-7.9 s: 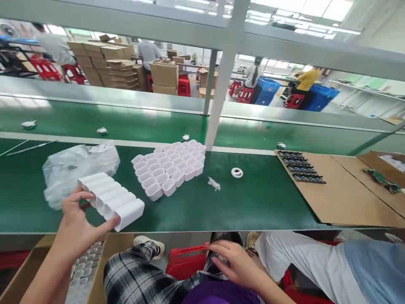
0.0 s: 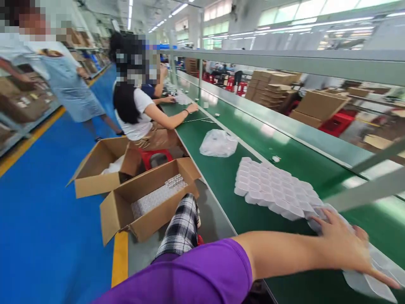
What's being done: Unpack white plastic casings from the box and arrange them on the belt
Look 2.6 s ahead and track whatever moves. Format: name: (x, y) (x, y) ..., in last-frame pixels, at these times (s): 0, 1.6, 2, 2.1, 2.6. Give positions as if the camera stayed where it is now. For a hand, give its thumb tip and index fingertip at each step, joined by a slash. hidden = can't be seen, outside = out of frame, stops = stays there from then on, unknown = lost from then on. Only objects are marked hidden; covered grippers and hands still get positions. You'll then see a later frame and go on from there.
row of white plastic casings: (351, 258) hidden hidden hidden (337, 248)
row of white plastic casings: hidden (176, 182) (173, 182) (175, 179) (185, 163)
left hand: (386, 284)/(362, 228) (182, 179)/(171, 181) (178, 180)/(168, 181) unknown

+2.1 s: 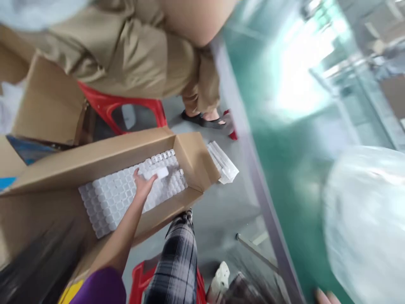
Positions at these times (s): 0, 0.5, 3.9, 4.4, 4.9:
row of white plastic casings: hidden hidden (121, 231) outside hidden

